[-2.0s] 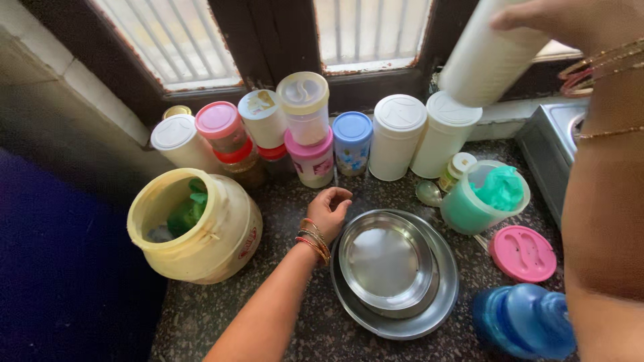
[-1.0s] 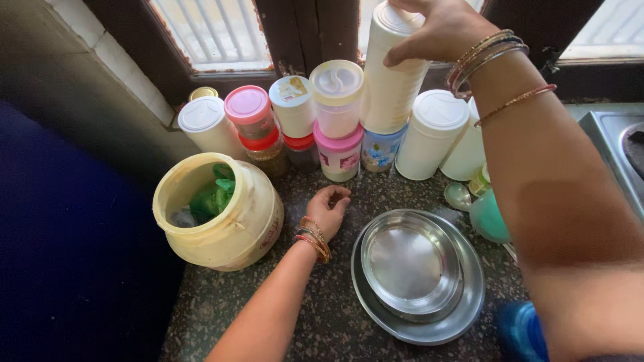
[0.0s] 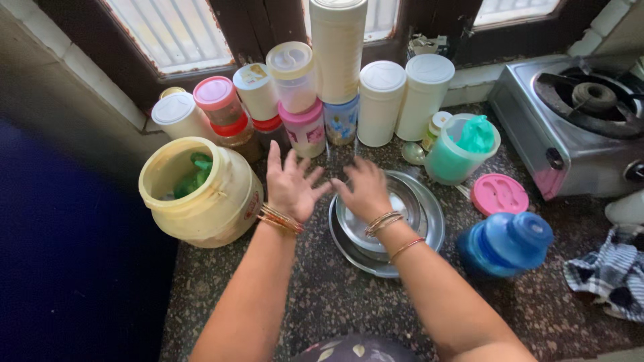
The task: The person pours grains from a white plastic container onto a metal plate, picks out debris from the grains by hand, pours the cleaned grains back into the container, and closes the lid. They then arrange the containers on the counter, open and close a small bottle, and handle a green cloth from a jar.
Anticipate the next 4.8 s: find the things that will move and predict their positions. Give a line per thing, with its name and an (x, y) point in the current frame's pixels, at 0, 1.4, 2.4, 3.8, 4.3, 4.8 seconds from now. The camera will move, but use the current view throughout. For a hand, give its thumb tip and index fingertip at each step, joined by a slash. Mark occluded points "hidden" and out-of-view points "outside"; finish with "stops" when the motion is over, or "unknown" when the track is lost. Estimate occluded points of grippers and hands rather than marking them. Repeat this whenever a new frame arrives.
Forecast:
stack of steel plates: (387, 222) (353, 229) stops
small yellowish bottle with white neck: (435, 132) (435, 132) (431, 127) (331, 208) (334, 235) (336, 214)
small white bottle cap: (442, 119) (442, 119) (437, 118) (348, 197) (428, 211) (424, 220)
translucent plastic jar: (460, 150) (465, 151) (475, 152) stops
left hand: (271, 147)/(298, 149) (301, 194)/(282, 195) (299, 187)/(291, 184) (304, 200)/(330, 213) (325, 211)/(344, 228) (312, 205)/(334, 215)
right hand: (335, 184)/(343, 164) (441, 169)/(481, 137) (433, 126)/(439, 117) (345, 205)/(342, 191) (430, 219)/(423, 198) (365, 225)/(352, 198)

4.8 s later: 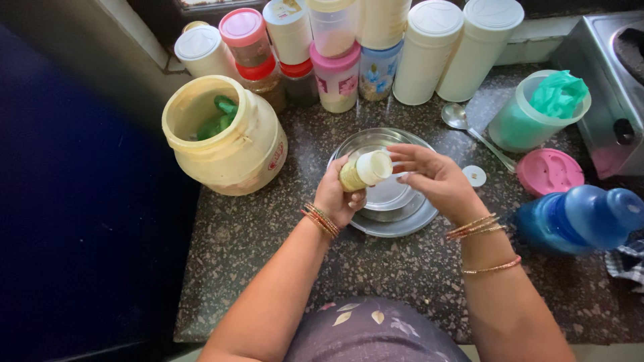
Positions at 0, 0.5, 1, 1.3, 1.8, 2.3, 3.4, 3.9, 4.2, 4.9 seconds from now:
small yellowish bottle with white neck: (364, 171) (389, 160) (467, 144) (462, 139) (410, 180) (398, 201) (412, 180) (423, 172) (428, 171) (432, 170)
left hand: (344, 155)/(367, 168) (351, 160)/(378, 166) (327, 153)/(346, 153) (333, 154)/(351, 155) (388, 170)/(388, 158) (380, 188)/(373, 184) (370, 168)/(375, 164) (368, 164)/(374, 166) (363, 160)/(377, 167) (363, 165)/(376, 162)
right hand: (403, 179)/(391, 150) (389, 180)/(394, 145) (454, 152)/(479, 131) (453, 153)/(470, 129) (416, 201)/(407, 165) (406, 221)/(386, 187) (415, 199)/(405, 162) (422, 192)/(418, 153) (424, 189)/(423, 153) (428, 189)/(428, 152)

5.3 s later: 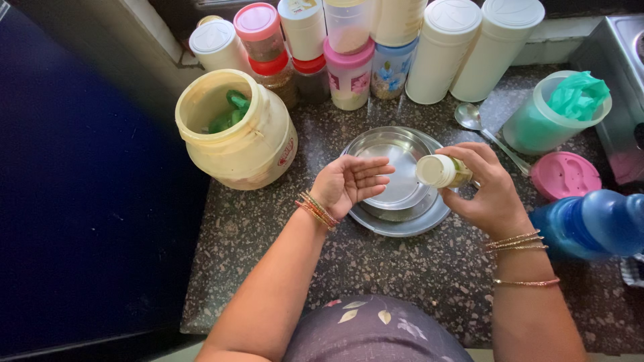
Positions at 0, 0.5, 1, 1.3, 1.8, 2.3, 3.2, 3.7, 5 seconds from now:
small yellowish bottle with white neck: (444, 171) (443, 172) (443, 173) (443, 173) (454, 168) (503, 132) (503, 115) (416, 158) (490, 137)
translucent plastic jar: (554, 114) (554, 114) (554, 114) (554, 114) (554, 114) (554, 114) (554, 114) (554, 114) (581, 55)
crumpled green cloth: (576, 98) (576, 98) (576, 98) (576, 98) (576, 98) (576, 98) (576, 98) (576, 98) (589, 52)
left hand: (358, 159)/(385, 160) (362, 170)/(387, 162) (373, 170)/(390, 160) (375, 164)/(387, 165) (337, 160)/(337, 141) (343, 164)/(338, 159) (341, 168)/(323, 121) (379, 188)/(396, 138) (364, 144)/(342, 113)
right hand: (439, 190)/(441, 153) (440, 191)/(440, 155) (440, 192)/(440, 154) (440, 191)/(439, 155) (453, 188)/(455, 149) (492, 145)/(525, 117) (489, 116)/(527, 95) (411, 173)/(423, 129) (548, 97)/(567, 98)

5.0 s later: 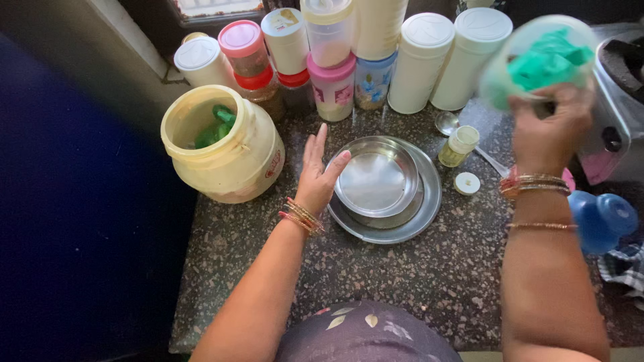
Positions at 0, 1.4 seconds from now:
translucent plastic jar: (536, 65) (331, 167)
crumpled green cloth: (545, 62) (374, 134)
left hand: (347, 155)/(324, 125) (290, 157)/(324, 155)
right hand: (514, 103)/(532, 104) (385, 140)/(378, 125)

